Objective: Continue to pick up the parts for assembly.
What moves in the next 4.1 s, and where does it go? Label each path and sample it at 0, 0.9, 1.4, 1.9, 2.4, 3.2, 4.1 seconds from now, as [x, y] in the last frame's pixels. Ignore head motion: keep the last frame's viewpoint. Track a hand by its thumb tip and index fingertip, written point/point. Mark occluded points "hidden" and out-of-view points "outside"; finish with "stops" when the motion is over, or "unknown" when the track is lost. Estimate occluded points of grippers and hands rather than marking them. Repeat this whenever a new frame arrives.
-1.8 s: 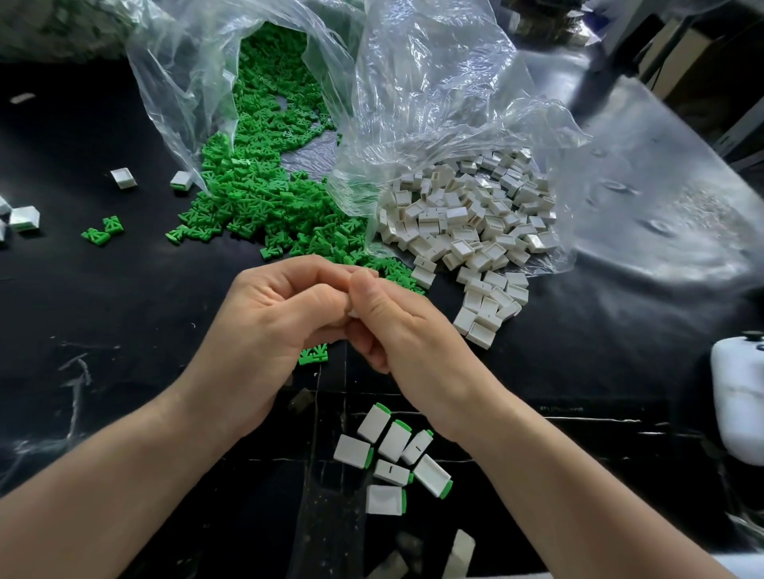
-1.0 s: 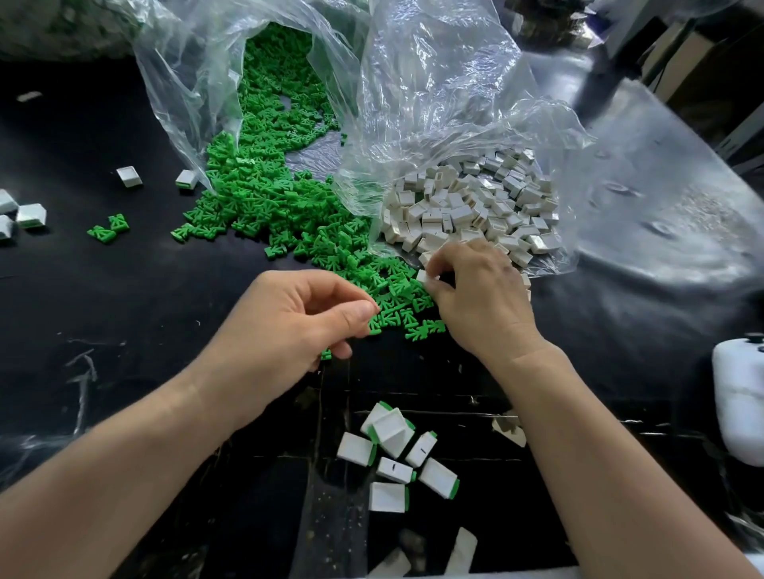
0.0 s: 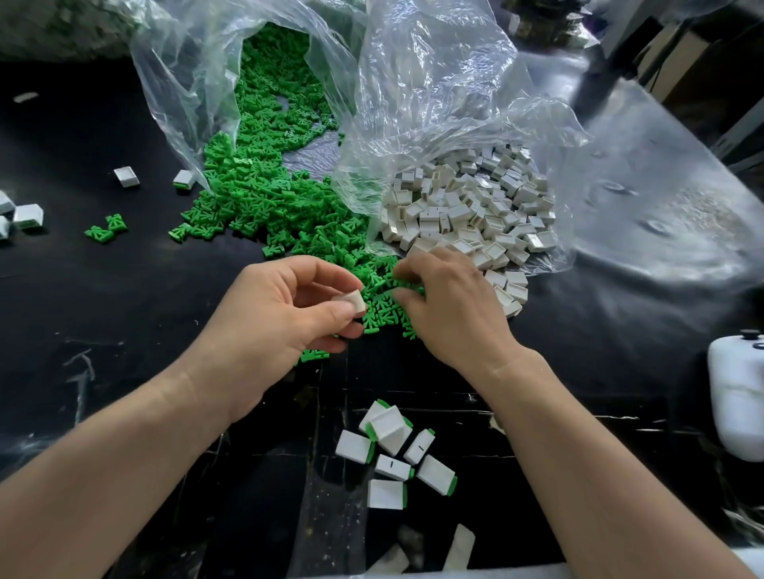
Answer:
white plastic housing: [352, 303] [357, 299] [355, 298] [359, 291] [359, 315] [370, 284] [363, 303]
green plastic clip: hidden [372, 288] [365, 293] [369, 292] [367, 314] [380, 278] [368, 291]
left hand: [363, 305]/[366, 293] [370, 308]/[372, 294] [366, 303]/[369, 291] [366, 299]/[371, 302] [378, 317]/[351, 344] [376, 295]/[400, 284] [362, 294]/[393, 299]
right hand: [390, 280]/[391, 262] [369, 281]/[374, 276] [362, 287]/[372, 289] [365, 279]/[377, 309] [361, 307]/[378, 321] [395, 233]/[331, 315] [359, 255]/[341, 321]

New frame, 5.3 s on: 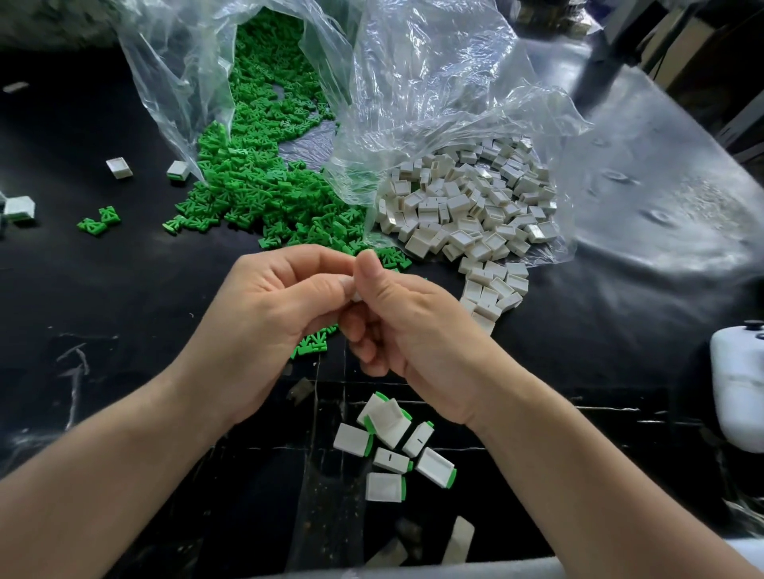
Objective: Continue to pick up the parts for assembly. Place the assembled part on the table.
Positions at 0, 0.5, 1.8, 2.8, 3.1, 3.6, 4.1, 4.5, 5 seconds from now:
white plastic housing: [357, 295] [355, 296] [474, 431] stops
white plastic housing: hidden hidden hidden [352, 301] [348, 272] [355, 279] [340, 277] [349, 280] [355, 286]
green plastic clip: hidden hidden hidden hidden hidden [404, 259] [383, 270] [371, 273] [370, 281]
left hand: [356, 288]/[382, 291] [383, 301]/[367, 218] [430, 366]/[431, 360] [399, 315]/[381, 287] [366, 289]/[375, 276] [368, 295]/[382, 283] [357, 288]/[359, 263] [360, 290]/[365, 274] [369, 294]/[374, 283]
right hand: [350, 255]/[339, 319] [350, 257]/[329, 317] [455, 224]/[459, 246] [357, 296]/[366, 298] [424, 247]/[422, 246] [396, 254]/[402, 257] [377, 270]/[380, 261] [368, 272]/[368, 264] [364, 279]/[368, 286]

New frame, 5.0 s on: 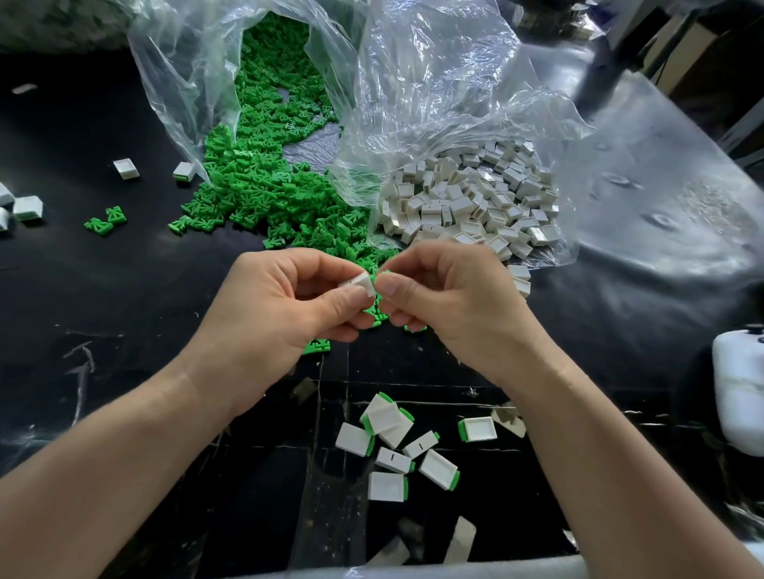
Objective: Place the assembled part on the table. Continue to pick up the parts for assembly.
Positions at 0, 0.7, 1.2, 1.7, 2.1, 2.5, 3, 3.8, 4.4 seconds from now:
white plastic housing: [359, 286] [366, 286] [370, 283] [366, 298] [360, 300] hidden hidden [412, 403] [447, 417]
green plastic clip: [374, 282] [376, 281] [378, 277] hidden hidden hidden hidden [422, 395] [430, 412]
white plastic housing: hidden hidden hidden hidden hidden hidden hidden [468, 289] [467, 274]
left hand: [373, 295]/[378, 283] [373, 306]/[382, 299] [388, 307]/[390, 290] [365, 295]/[383, 303] [376, 303]/[389, 303] [380, 304]/[389, 300] [371, 301]/[385, 297] [435, 387]/[431, 366] [383, 302]/[389, 303]
right hand: [367, 280]/[372, 287] [358, 292]/[380, 309] [382, 247]/[353, 313] [356, 256]/[353, 318] [354, 267]/[350, 312] [353, 261]/[318, 288] [354, 260]/[320, 279] [459, 225]/[470, 241] [442, 268]/[448, 242]

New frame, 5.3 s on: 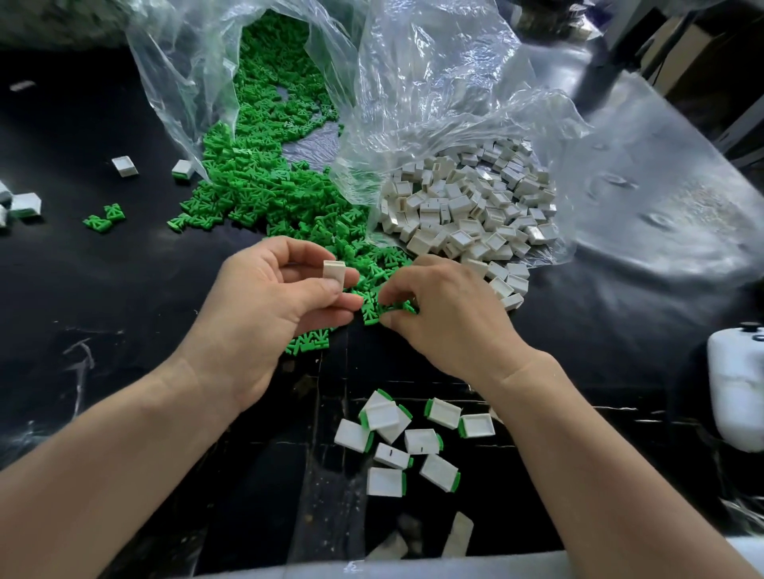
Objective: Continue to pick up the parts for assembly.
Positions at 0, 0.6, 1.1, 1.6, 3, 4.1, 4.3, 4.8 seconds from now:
white plastic housing: [334, 273] [352, 286] [356, 286] [359, 292] [362, 263] [373, 278] [373, 283] [365, 279]
green plastic clip: [389, 307] [390, 307] [378, 275] [370, 285] [373, 260] [369, 267] [369, 269] [370, 276]
left hand: [343, 283]/[339, 262] [357, 294]/[361, 277] [369, 297]/[368, 282] [374, 302]/[372, 289] [364, 278]/[383, 271] [385, 289]/[394, 272] [369, 287]/[393, 275] [402, 320]/[412, 275]
right hand: [375, 305]/[369, 289] [376, 301]/[385, 291] [375, 272]/[358, 265] [367, 282]/[357, 273] [393, 253]/[367, 304] [370, 240]/[326, 309] [348, 259]/[335, 299] [363, 269]/[320, 286]

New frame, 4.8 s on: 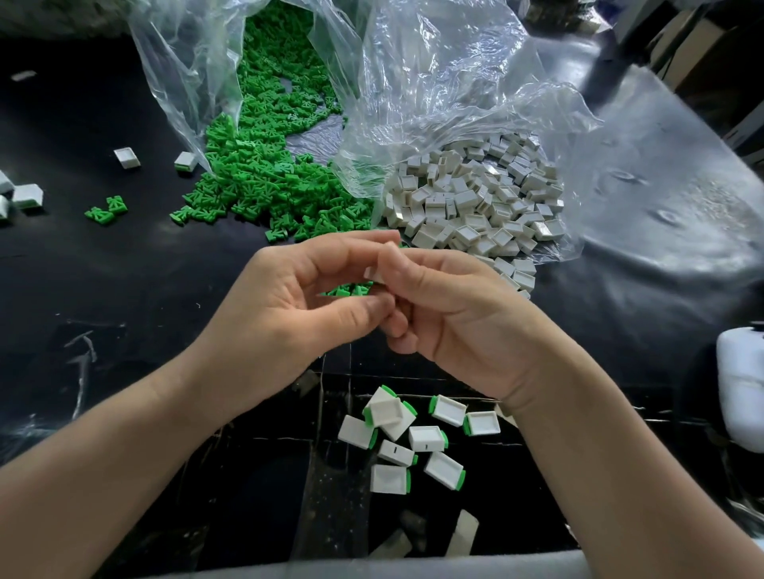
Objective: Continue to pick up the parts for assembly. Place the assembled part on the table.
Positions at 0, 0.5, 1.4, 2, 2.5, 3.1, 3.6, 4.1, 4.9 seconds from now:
white plastic housing: [371, 273] [383, 294] [374, 280] [379, 290] [380, 291] [380, 292] [459, 429] stops
green plastic clip: [376, 271] [376, 278] [372, 269] [378, 282] [381, 283] [384, 283] [475, 419] stops
white plastic housing: hidden hidden hidden hidden hidden hidden [485, 296] [364, 316] [364, 285]
left hand: [409, 315]/[419, 270] [392, 292]/[412, 269] [371, 283]/[392, 260] [384, 290]/[412, 275] [375, 286]/[401, 277] [391, 302]/[398, 279] [403, 314]/[408, 314] [397, 337]/[406, 287] [372, 294]/[377, 280]
right hand: [369, 263]/[325, 281] [377, 257]/[348, 317] [375, 252]/[335, 310] [370, 254]/[335, 305] [359, 249]/[323, 281] [406, 222]/[384, 303] [472, 291]/[468, 279] [351, 306]/[374, 293] [411, 247]/[398, 252]

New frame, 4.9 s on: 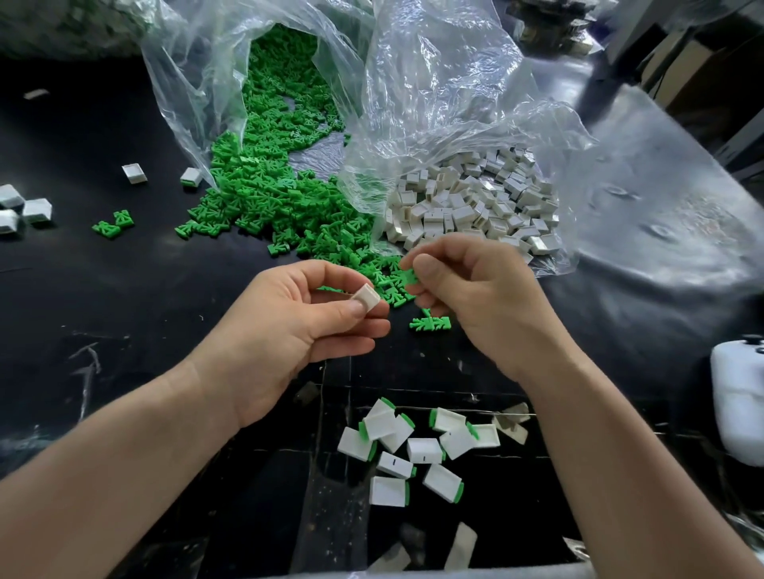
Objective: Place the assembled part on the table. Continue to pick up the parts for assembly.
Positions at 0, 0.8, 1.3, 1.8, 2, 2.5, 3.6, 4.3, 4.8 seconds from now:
white plastic housing: [364, 298] [364, 297] [366, 293] [368, 307] [369, 310] [379, 285] [378, 294] [369, 301] [365, 307]
green plastic clip: [408, 277] [374, 293] [374, 290] [374, 304] [373, 305] [387, 278] [379, 281] [366, 288] hidden
left hand: [372, 307]/[376, 293] [377, 305]/[375, 292] [375, 300]/[378, 293] [384, 316]/[380, 328] [386, 321]/[381, 330] [385, 295]/[398, 292] [378, 289]/[402, 293] [366, 296]/[390, 308] [369, 307]/[394, 310]
right hand: [409, 261]/[397, 266] [370, 286]/[357, 287] [372, 281]/[383, 309] [371, 299]/[384, 320] [366, 301]/[377, 323] [392, 241]/[352, 322] [382, 252]/[351, 332] [373, 260]/[344, 336] [359, 260]/[320, 293]

